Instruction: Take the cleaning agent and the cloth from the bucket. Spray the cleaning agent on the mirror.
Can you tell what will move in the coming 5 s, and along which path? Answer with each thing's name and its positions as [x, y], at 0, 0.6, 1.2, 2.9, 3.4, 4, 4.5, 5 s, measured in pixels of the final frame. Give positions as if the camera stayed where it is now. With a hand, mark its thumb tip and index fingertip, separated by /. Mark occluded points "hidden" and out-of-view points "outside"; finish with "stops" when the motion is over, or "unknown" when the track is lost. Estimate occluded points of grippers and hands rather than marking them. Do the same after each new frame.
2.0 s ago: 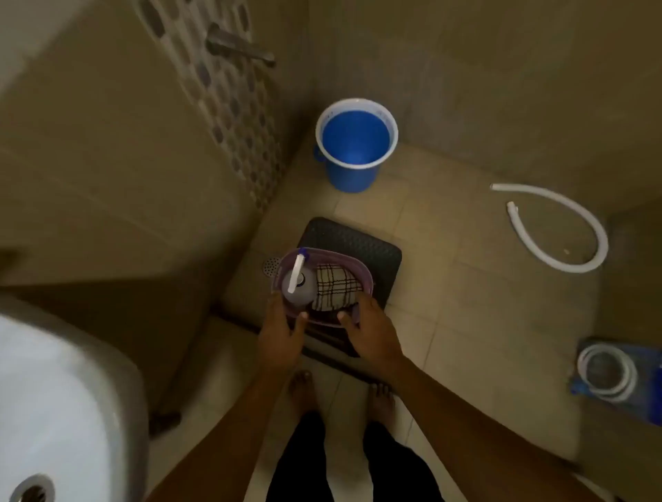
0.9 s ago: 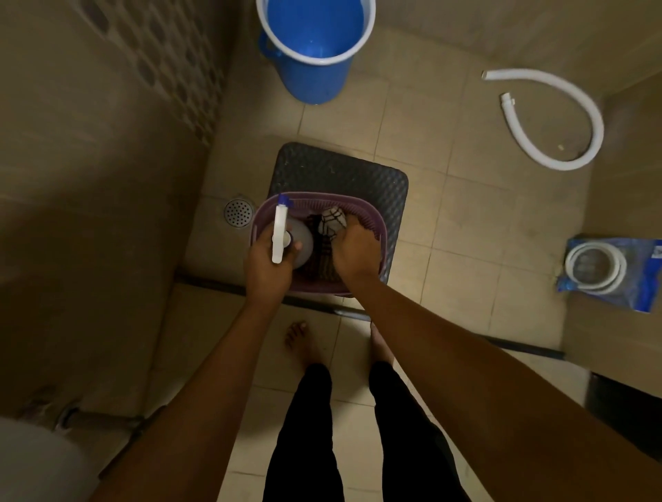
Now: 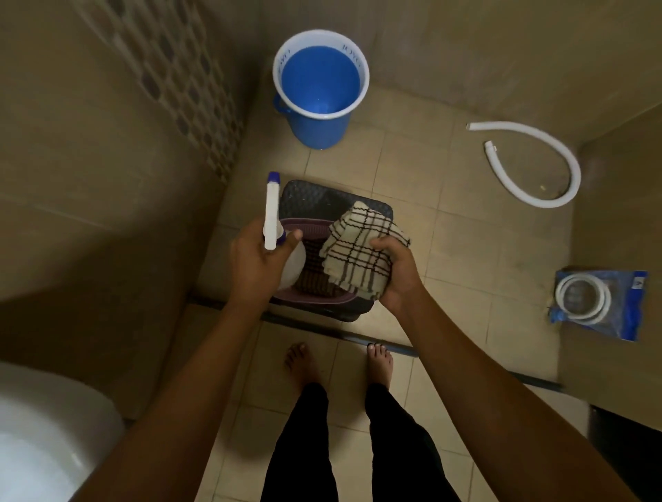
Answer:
white spray bottle with blue nozzle: [279, 244] [205, 317] hidden hidden hidden hidden hidden hidden
beige checked cloth: [361, 250] [396, 206] hidden hidden hidden hidden hidden hidden
left hand: [299, 231]/[282, 233] [200, 219]/[206, 251] unknown
right hand: [368, 247]/[352, 235] [409, 185]/[369, 168] unknown

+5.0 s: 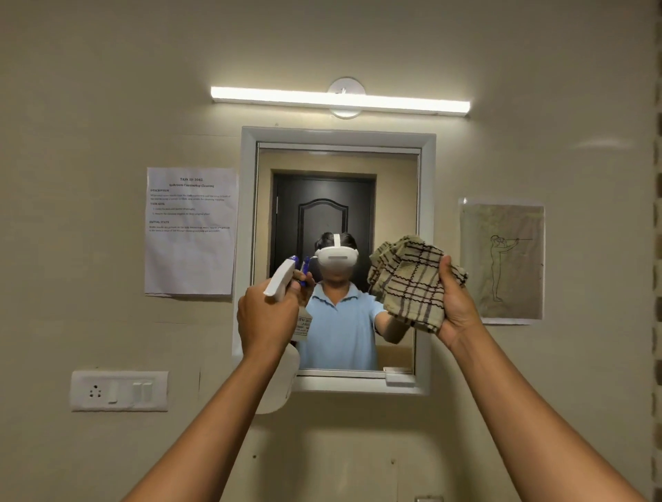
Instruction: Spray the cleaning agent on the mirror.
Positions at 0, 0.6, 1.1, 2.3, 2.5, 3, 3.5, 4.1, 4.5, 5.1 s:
white spray bottle with blue nozzle: [275, 342] [254, 280] [300, 275] [238, 358] [234, 378] [355, 404] [375, 448] [237, 477] [291, 479] [366, 491]
beige checked cloth: [418, 283] [442, 265] [473, 265] [432, 299] [440, 304] [493, 321] [496, 342] [423, 357] [449, 366] [534, 414]
left hand: [294, 279]/[282, 278] [268, 220]/[256, 226] [322, 217]/[317, 222] [252, 295]/[251, 308] [252, 316]/[250, 328] [372, 332]/[370, 338] [393, 374]/[395, 385] [257, 389]/[260, 405] [318, 398]/[319, 411] [387, 412]/[389, 432]
right hand: [438, 257]/[413, 262] [466, 237]/[443, 240] [499, 232]/[475, 238] [453, 269]/[430, 276] [459, 272]/[438, 279] [520, 293]/[493, 294] [520, 315]/[493, 316] [443, 326]/[419, 331] [472, 339]/[449, 341] [562, 384]/[536, 383]

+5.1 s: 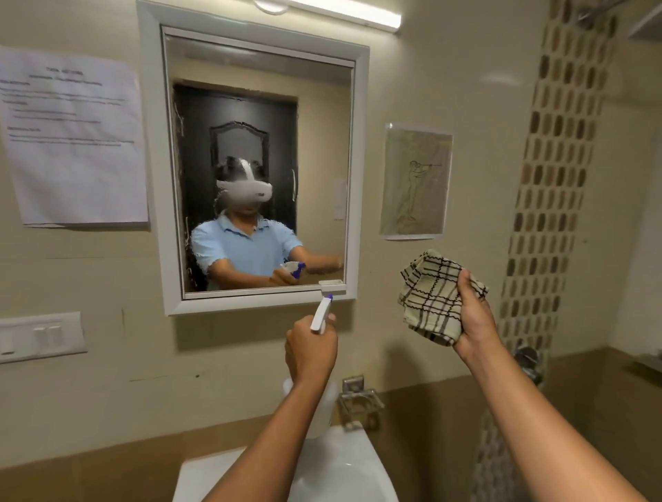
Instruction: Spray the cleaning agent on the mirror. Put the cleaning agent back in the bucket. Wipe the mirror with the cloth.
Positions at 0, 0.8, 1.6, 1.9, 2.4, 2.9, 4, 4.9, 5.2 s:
white spray bottle with blue nozzle: [312, 373] [454, 413] outside outside outside outside outside stops
beige checked cloth: [437, 297] [544, 439] outside outside outside outside outside outside [384, 489]
left hand: [327, 312]/[329, 327] [468, 363]/[463, 368] [575, 496]/[563, 494] outside outside outside outside outside/[366, 470] [300, 494]/[277, 448]
right hand: [458, 272]/[439, 276] [574, 418]/[537, 415] outside outside outside outside outside outside/[447, 499] [382, 478]/[377, 470]

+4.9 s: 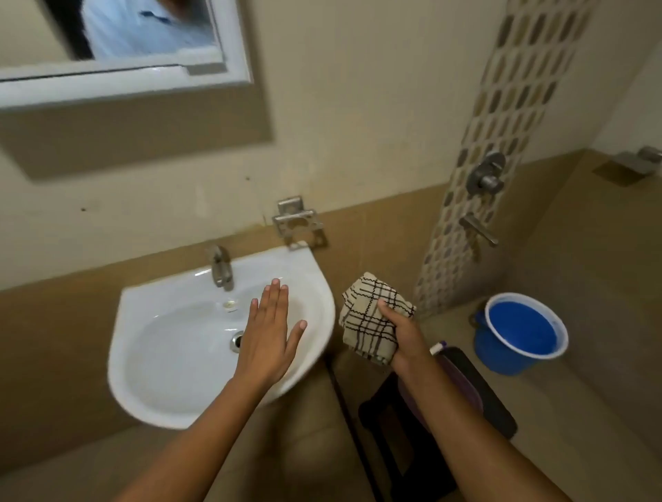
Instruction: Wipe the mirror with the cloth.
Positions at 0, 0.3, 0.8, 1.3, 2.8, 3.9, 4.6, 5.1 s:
beige checked cloth: [373, 318] [291, 301] [190, 186] outside outside hidden outside outside
left hand: [301, 319]/[282, 284] [185, 316]/[160, 276] [28, 187]/outside outside unknown
right hand: [375, 304]/[368, 300] [286, 292]/[288, 285] [186, 171]/[182, 158] outside unknown

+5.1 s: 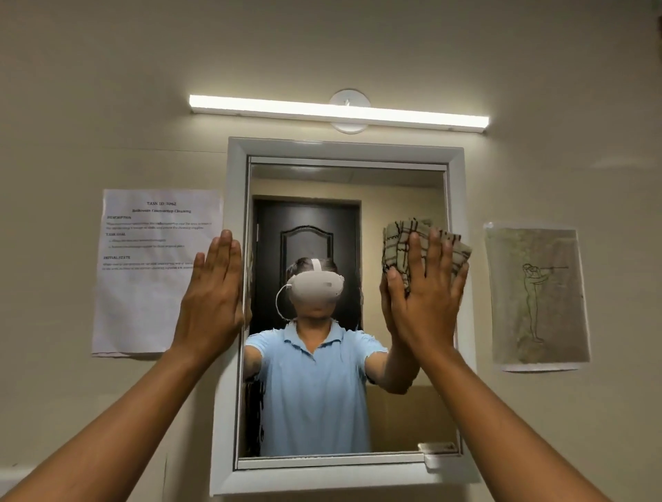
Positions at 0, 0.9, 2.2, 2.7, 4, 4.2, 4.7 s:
beige checked cloth: [424, 259] [277, 268] [361, 290] [275, 324] [371, 372] [305, 365] [273, 410]
left hand: [236, 296]/[235, 241] [241, 305]/[232, 264] [239, 352]/[237, 301] [230, 371]/[228, 324] [228, 404]/[229, 352] [216, 413]/[226, 359] [214, 444]/[218, 388]
right hand: [397, 270]/[422, 236] [250, 296]/[262, 252] [328, 302]/[356, 266] [246, 345]/[264, 303] [333, 383]/[370, 348] [265, 374]/[301, 334] [243, 442]/[263, 389]

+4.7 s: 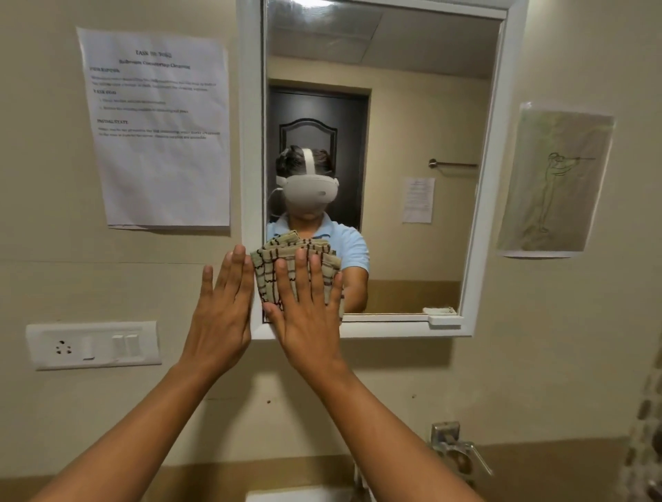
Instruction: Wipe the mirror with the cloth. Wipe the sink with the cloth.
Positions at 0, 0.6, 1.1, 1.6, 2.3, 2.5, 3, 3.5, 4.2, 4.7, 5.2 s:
beige checked cloth: [298, 276] [426, 251] [417, 268] [309, 299] [340, 477] outside outside outside outside outside outside
left hand: [246, 301]/[245, 255] [254, 301]/[258, 254] [256, 304]/[258, 255] [257, 304]/[258, 258] [300, 431]/[295, 397] [315, 477]/[311, 444] outside/[327, 501] outside/[307, 492] outside/[296, 501] outside outside/[296, 501]
right hand: [272, 301]/[288, 258] [394, 268]/[424, 228] [378, 286]/[414, 249] [305, 333]/[291, 289] [380, 435]/[339, 434] outside/[355, 499] outside outside/[378, 498] outside/[437, 501] outside/[416, 490] outside

